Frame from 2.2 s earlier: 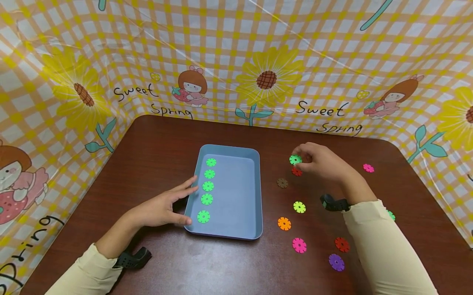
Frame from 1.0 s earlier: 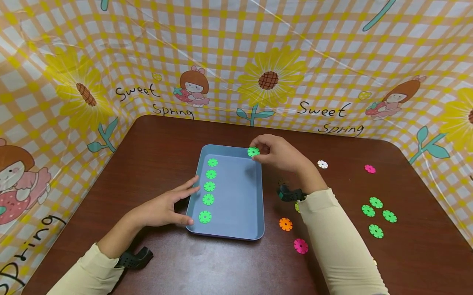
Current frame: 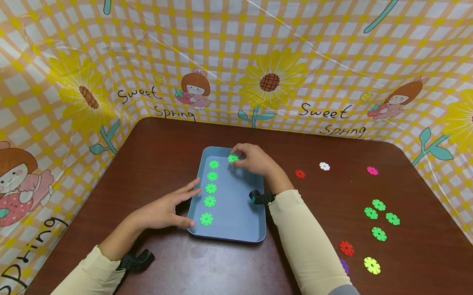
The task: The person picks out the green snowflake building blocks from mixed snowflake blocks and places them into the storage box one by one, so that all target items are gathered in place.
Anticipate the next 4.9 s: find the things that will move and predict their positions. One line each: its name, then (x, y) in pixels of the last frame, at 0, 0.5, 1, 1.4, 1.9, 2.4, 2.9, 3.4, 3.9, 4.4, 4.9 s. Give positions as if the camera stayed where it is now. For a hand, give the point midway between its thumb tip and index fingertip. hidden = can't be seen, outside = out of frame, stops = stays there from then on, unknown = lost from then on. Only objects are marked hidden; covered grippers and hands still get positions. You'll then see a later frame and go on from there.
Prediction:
right hand: (245, 160) (241, 164) (241, 167) (240, 166) (241, 166) (241, 164) (242, 161) (253, 163) (282, 177) (319, 192) (357, 197)

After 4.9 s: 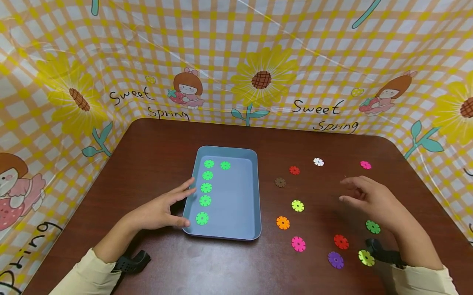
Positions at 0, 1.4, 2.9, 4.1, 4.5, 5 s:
green snowflake block: (364, 207) (364, 207) (364, 207) (362, 206) (355, 200) (330, 186)
right hand: (350, 192) (373, 206) (372, 207) (367, 207) (361, 200) (337, 187)

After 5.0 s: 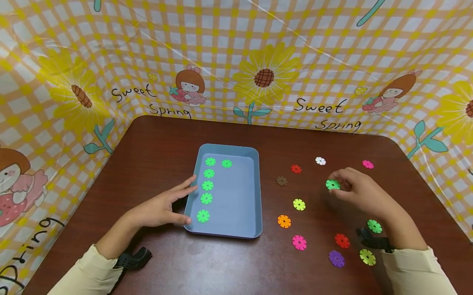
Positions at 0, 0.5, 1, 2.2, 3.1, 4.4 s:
green snowflake block: (333, 185) (304, 171) (276, 162) (230, 163) (227, 173) (225, 175)
right hand: (339, 186) (312, 173) (286, 165) (240, 164) (237, 174) (238, 173)

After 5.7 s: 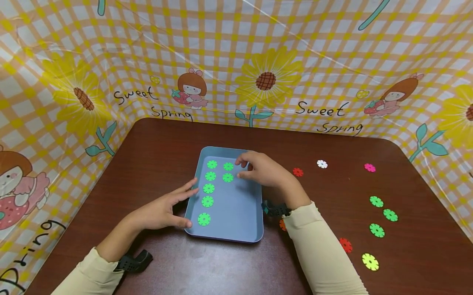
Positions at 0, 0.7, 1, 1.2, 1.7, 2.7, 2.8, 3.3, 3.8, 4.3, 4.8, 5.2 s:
right hand: (250, 170) (268, 183) (283, 188) (297, 191) (341, 192) (380, 201) stops

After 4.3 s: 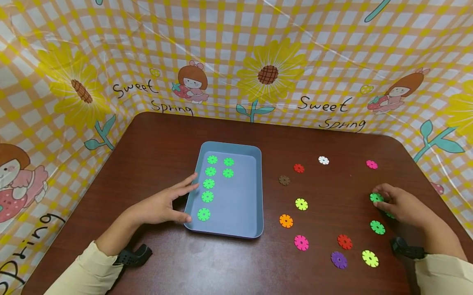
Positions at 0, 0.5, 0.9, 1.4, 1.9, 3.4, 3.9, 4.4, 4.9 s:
green snowflake block: (376, 198) (377, 199) (377, 198) (368, 191) (351, 181) (283, 160) (262, 158) (245, 161) (232, 166)
right hand: (382, 198) (382, 198) (382, 198) (372, 192) (358, 182) (292, 161) (272, 160) (255, 163) (243, 168)

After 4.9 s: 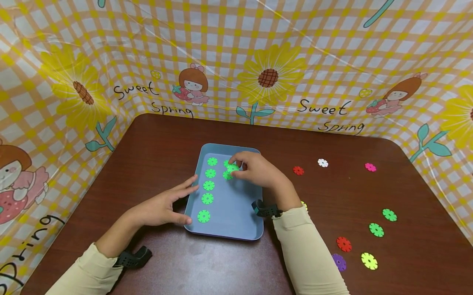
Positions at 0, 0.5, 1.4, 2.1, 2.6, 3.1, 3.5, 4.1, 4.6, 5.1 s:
green snowflake block: (233, 168) (226, 176) (227, 185) stops
right hand: (243, 170) (236, 178) (238, 188) (238, 187) (242, 179) (252, 178) (269, 183) (312, 189) (359, 196) (387, 206)

